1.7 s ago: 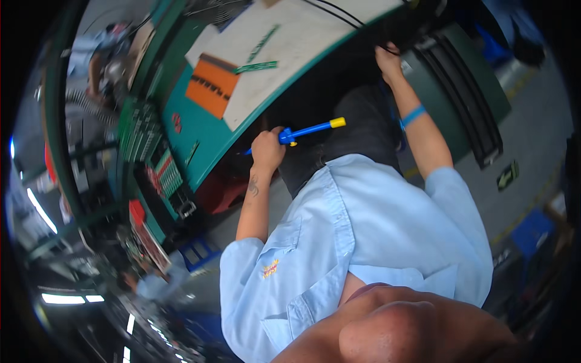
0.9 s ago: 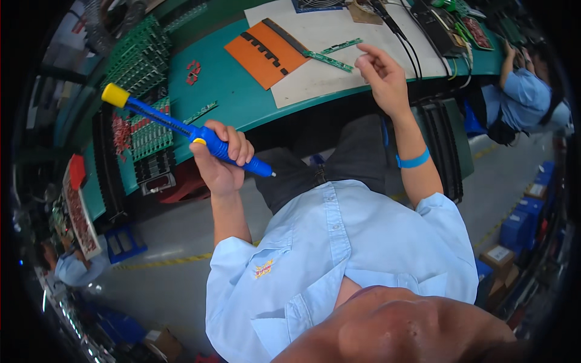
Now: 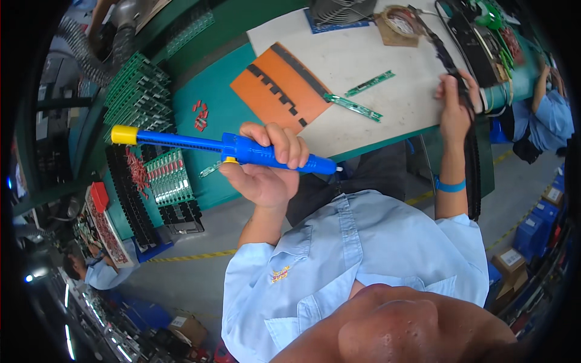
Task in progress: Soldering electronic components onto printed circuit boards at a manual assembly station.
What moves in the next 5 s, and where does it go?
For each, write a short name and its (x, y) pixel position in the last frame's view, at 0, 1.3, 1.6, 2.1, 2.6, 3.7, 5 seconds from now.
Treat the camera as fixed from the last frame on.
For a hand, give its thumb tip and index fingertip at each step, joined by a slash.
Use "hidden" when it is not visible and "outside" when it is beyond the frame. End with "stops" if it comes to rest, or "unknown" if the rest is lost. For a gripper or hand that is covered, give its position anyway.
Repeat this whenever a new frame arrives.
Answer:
blue desoldering pump with yellow cap: (232, 149) (403, 40) (420, 46) (429, 53) (423, 37) (408, 34) (222, 139)
black soldering iron: (445, 56) (405, 20) (405, 20) (405, 20) (405, 20) (405, 20) (421, 37)
green circuit board panel: (189, 33) (189, 33) (206, 11) (211, 19) (165, 65) (134, 111) hidden
left hand: (213, 174)/(261, 142) (263, 32)/(228, 12) (218, 8)/(183, 24) (224, 5)/outside (132, 71)/(133, 64) (126, 135)/(123, 117) (224, 160)/(250, 124)
right hand: (454, 82)/(463, 74) (404, 114)/(395, 96) (411, 114)/(402, 94) (409, 123)/(400, 100) (415, 104)/(404, 83) (406, 100)/(395, 79) (426, 42)/(418, 32)

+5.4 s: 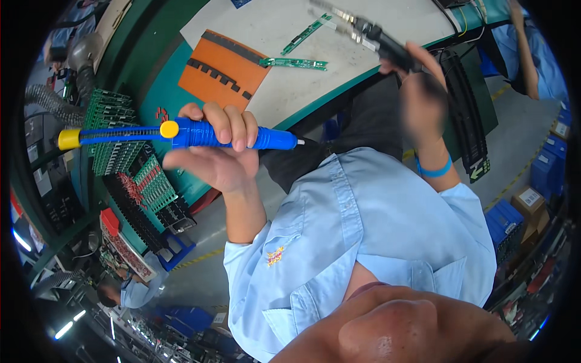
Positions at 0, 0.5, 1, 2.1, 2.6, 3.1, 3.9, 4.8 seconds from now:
blue desoldering pump with yellow cap: (180, 134) (173, 119) (173, 131) (188, 92) (194, 90) (194, 92) (205, 101) (318, 165)
black soldering iron: (389, 47) (371, 105) (377, 110) (364, 95) (361, 94) (362, 93) (365, 86) (340, 137)
left hand: (161, 160)/(196, 116) (155, 148)/(185, 86) (154, 163)/(176, 102) (178, 153)/(201, 65) (185, 152)/(208, 63) (188, 154)/(210, 65) (199, 162)/(220, 69) (315, 168)/(313, 160)
right hand: (398, 76)/(403, 45) (360, 128)/(363, 101) (361, 125)/(366, 100) (364, 115)/(361, 86) (362, 114)/(359, 86) (364, 111)/(360, 83) (364, 109)/(362, 81) (338, 158)/(322, 138)

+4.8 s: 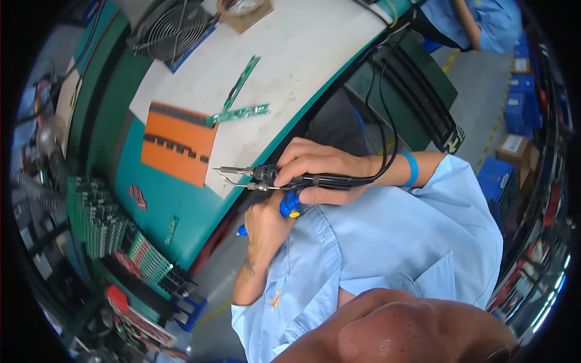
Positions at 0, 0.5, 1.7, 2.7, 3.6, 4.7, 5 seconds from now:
blue desoldering pump with yellow cap: (289, 205) (259, 219) (148, 143) (150, 147) (151, 147) (163, 172) (145, 208)
black soldering iron: (295, 180) (280, 191) (328, 131) (327, 125) (327, 123) (329, 120) (343, 113)
left hand: (290, 206)/(285, 199) (300, 195)/(293, 182) (139, 198)/(162, 118) (145, 205)/(166, 122) (144, 201)/(165, 121) (174, 231)/(174, 144) (159, 262)/(144, 181)
right hand: (302, 198)/(280, 185) (287, 211)/(266, 201) (327, 147)/(317, 125) (328, 141)/(315, 118) (327, 139)/(315, 116) (325, 138)/(317, 114) (340, 129)/(333, 104)

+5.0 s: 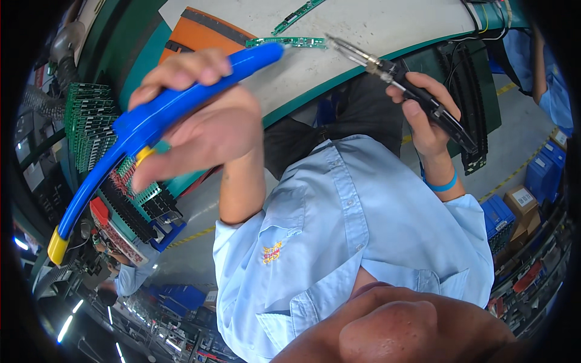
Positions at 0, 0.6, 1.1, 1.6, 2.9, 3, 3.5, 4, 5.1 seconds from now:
blue desoldering pump with yellow cap: (141, 127) (281, 157) (314, 164) (296, 152) (196, 140) (189, 139) (187, 139) (179, 139) (153, 80)
black soldering iron: (410, 89) (401, 76) (318, 140) (302, 110) (305, 25) (309, 24) (305, 23) (292, 30) (377, 101)
narrow green circuit board: (298, 15) (298, 15) (298, 15) (298, 15) (281, 43) (281, 41) (279, 41) (268, 45) (282, 47)
left hand: (144, 196)/(146, 93) (290, 164)/(279, 154) (316, 163)/(312, 154) (293, 160)/(287, 150) unknown
right hand: (400, 104)/(403, 75) (385, 97)/(388, 56) (323, 180)/(301, 148) (303, 145)/(282, 119) (303, 40)/(279, 22) (303, 37)/(282, 19) (294, 48)/(277, 19) (284, 51)/(268, 25) (371, 121)/(367, 92)

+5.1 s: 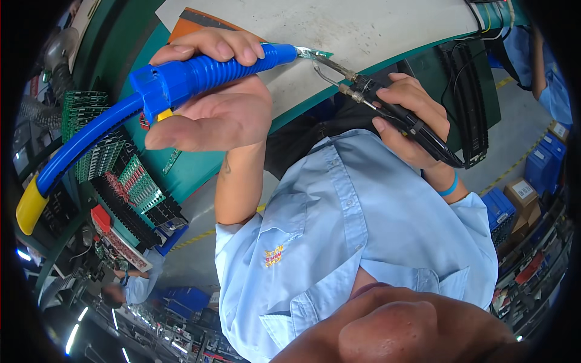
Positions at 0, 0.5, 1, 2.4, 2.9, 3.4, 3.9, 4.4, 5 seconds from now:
blue desoldering pump with yellow cap: (156, 89) (160, 92) hidden (134, 156) (311, 173) (298, 166) (131, 116) (166, 62) (167, 63)
black soldering iron: (386, 104) (381, 99) (383, 98) (402, 87) (333, 147) (363, 91) (406, 110) (393, 103) (395, 98)
right hand: (379, 124)/(376, 96) (372, 117)/(367, 89) (373, 117)/(370, 88) (396, 108)/(394, 75) (348, 178)/(326, 138) (362, 138)/(347, 88) (396, 127)/(398, 96) (382, 119)/(382, 95) (384, 113)/(381, 86)

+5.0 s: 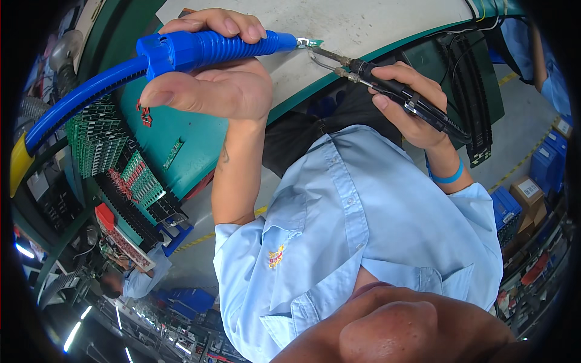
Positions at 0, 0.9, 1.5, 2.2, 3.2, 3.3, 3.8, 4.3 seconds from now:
blue desoldering pump with yellow cap: (162, 54) (176, 94) (113, 157) (224, 134) hidden hidden hidden hidden
black soldering iron: (389, 85) (390, 83) (423, 68) (382, 49) (417, 39) (431, 31) outside outside
left hand: (146, 140)/(194, 25) (175, 180)/(207, 61) (119, 166)/(127, 124) (221, 123)/(177, 147) unknown
right hand: (379, 102)/(373, 74) (377, 98)/(377, 71) (415, 83)/(420, 51) (349, 92)/(360, 42) (447, 54)/(438, 39) (456, 43)/(447, 30) outside outside

